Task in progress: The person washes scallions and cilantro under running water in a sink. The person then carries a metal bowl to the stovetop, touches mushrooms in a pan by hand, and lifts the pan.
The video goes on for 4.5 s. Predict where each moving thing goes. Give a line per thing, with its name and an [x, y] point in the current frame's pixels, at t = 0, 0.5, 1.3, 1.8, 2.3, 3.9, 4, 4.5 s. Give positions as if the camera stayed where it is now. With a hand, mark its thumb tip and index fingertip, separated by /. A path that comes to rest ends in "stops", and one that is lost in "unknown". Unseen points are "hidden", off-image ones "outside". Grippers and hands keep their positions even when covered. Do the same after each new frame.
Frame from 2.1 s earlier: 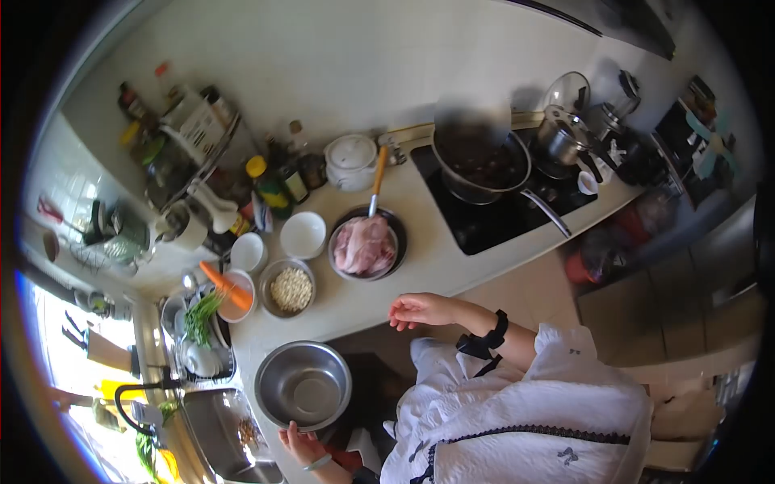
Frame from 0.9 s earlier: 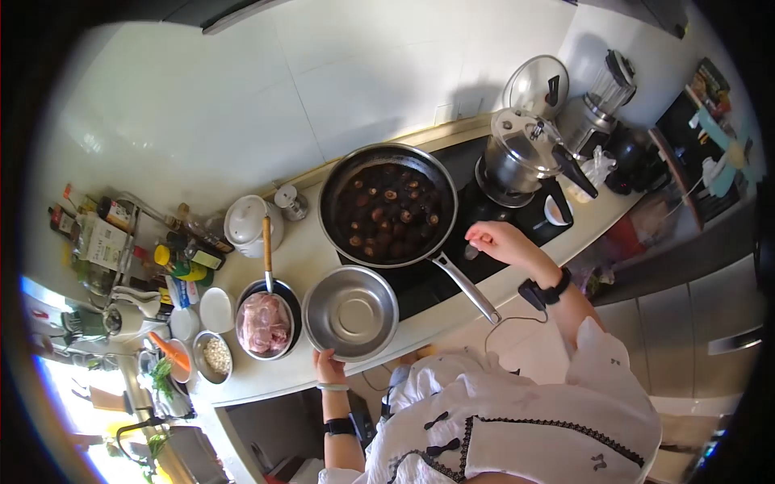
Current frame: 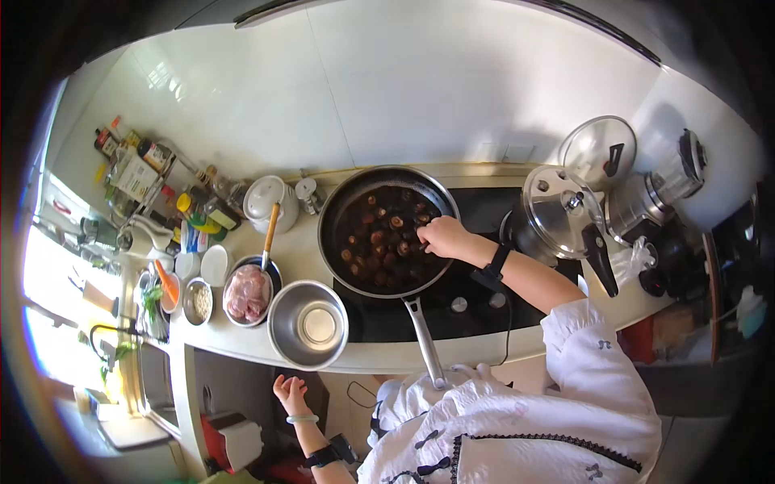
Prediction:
left hand: [295, 379]/[282, 375] [298, 402]/[277, 396] [288, 413]/[267, 405] unknown

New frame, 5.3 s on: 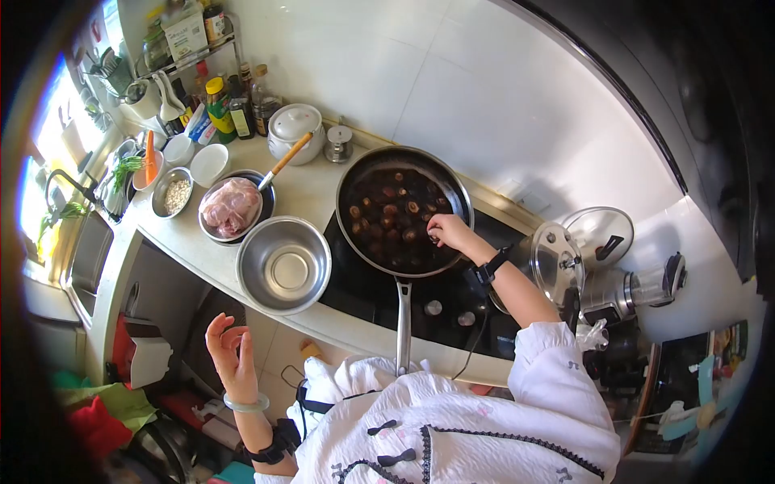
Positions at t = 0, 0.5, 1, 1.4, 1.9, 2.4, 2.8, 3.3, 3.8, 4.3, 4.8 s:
empty stainless steel bowl: [283, 265] [283, 265] [283, 265] [283, 265] [283, 265] [283, 265] [283, 265] [283, 265] [288, 274] [306, 284] [296, 294]
left hand: [246, 337]/[223, 316] [248, 338]/[224, 316] [245, 343]/[221, 323] [247, 343]/[221, 323] [250, 341]/[226, 320] [267, 330]/[247, 308] [321, 326]/[311, 300] [274, 312]/[285, 318] [281, 313]/[290, 312] [289, 327]/[292, 325] [289, 331]/[291, 328]
right hand: [429, 234]/[429, 233] [433, 239]/[431, 237] [431, 227]/[432, 230] [439, 227]/[433, 222] [431, 236]/[430, 212] [445, 231]/[445, 228] [444, 242]/[443, 236] [444, 269]/[441, 261] [449, 275]/[448, 266] [451, 286]/[450, 274] [434, 285]/[430, 275]

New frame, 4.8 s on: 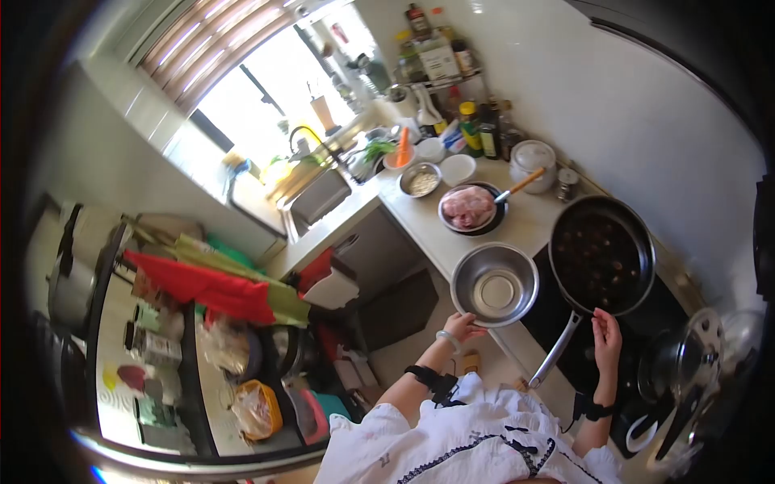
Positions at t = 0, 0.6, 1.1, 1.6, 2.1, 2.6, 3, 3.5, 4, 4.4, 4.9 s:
empty stainless steel bowl: [495, 284] [422, 271] [337, 252] [287, 222] [304, 207] [325, 220] [324, 219] stops
black frying pan with mushrooms: [602, 255] [602, 255] [602, 255] [602, 255] [602, 255] [602, 255] [602, 255] [602, 255] [602, 255] [595, 260] [556, 224]
left hand: [473, 314]/[475, 314] [410, 304]/[416, 304] [334, 280]/[340, 279] [288, 248]/[291, 247] [300, 223]/[303, 226] [322, 235]/[325, 236] [312, 228]/[316, 227] [357, 203]/[363, 201] [494, 315]/[502, 318] [500, 329]/[503, 319] [438, 306]/[452, 285]
right hand: [597, 322]/[598, 312] [575, 330]/[577, 316] [562, 359]/[577, 345] [419, 190]/[425, 183] [388, 154]/[395, 149] [371, 150]/[383, 146] [396, 162]/[413, 155] [563, 357]/[568, 363] [509, 308]/[511, 303] [510, 294]/[512, 301] [443, 272]/[451, 274]

